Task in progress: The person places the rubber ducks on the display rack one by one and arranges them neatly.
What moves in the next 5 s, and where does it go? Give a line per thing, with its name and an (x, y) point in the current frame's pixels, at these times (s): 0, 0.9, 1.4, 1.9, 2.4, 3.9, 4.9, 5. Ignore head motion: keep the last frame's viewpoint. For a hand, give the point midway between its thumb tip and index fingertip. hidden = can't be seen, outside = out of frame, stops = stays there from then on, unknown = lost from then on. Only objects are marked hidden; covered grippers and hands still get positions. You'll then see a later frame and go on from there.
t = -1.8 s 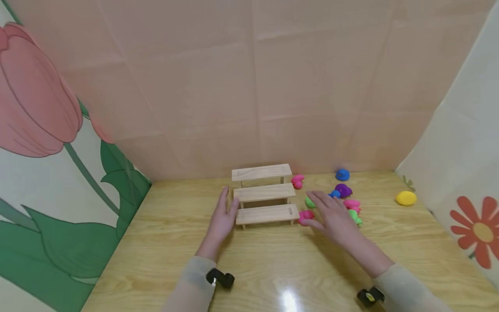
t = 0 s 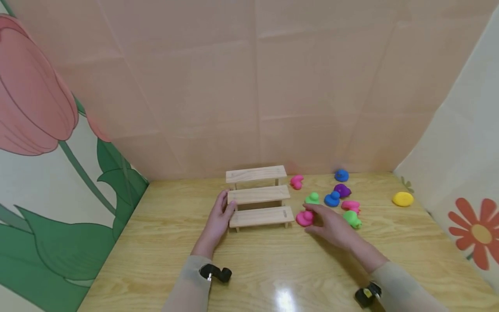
pink rubber duck: (304, 218) (305, 219) (306, 222) (306, 224) (307, 224) (272, 180) (243, 175) (241, 175)
right hand: (314, 216) (313, 220) (313, 221) (313, 225) (314, 223) (280, 179) (250, 174) (249, 173)

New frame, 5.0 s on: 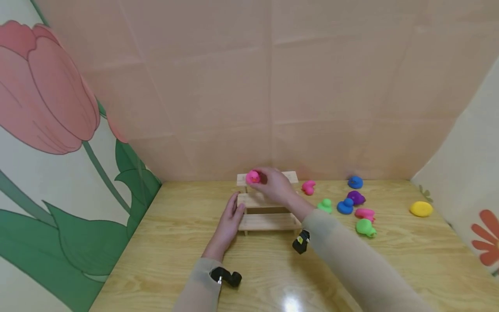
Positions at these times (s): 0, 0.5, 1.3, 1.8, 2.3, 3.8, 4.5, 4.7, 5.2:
right hand: (260, 177) (258, 176) (260, 177) (286, 176) (314, 175) (316, 186) (315, 186) (316, 187) (318, 184)

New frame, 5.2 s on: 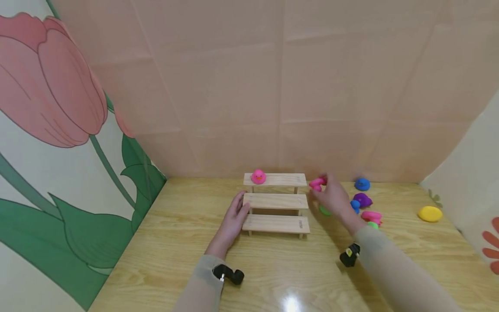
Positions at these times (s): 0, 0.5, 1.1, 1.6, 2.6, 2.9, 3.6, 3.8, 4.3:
pink rubber duck: (317, 185) (321, 179) (310, 174) (290, 179) (278, 179) (278, 180) (275, 177) stops
right hand: (324, 185) (329, 179) (318, 172) (297, 180) (285, 178) stops

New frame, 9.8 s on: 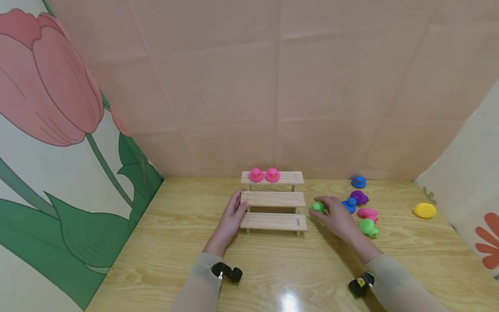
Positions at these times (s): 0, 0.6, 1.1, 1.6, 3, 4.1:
green rubber duck: (318, 208) (321, 199) (314, 183) (300, 178) (290, 175) (290, 175)
right hand: (322, 206) (329, 197) (323, 182) (309, 176) (298, 177) (312, 181)

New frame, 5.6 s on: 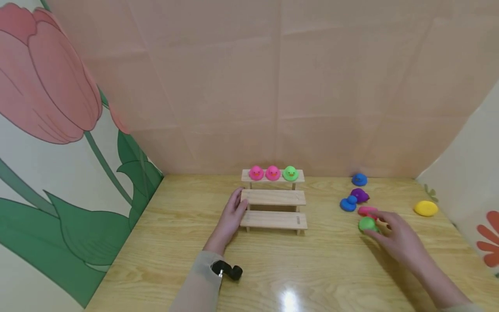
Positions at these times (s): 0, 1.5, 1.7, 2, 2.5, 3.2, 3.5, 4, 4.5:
green rubber duck: (368, 225) (368, 226) (368, 227) (369, 226) (363, 219) (337, 208) (326, 204) (305, 199) (291, 196)
right hand: (371, 220) (375, 225) (375, 225) (375, 225) (367, 216) (344, 208) (331, 202) (308, 198) (294, 196)

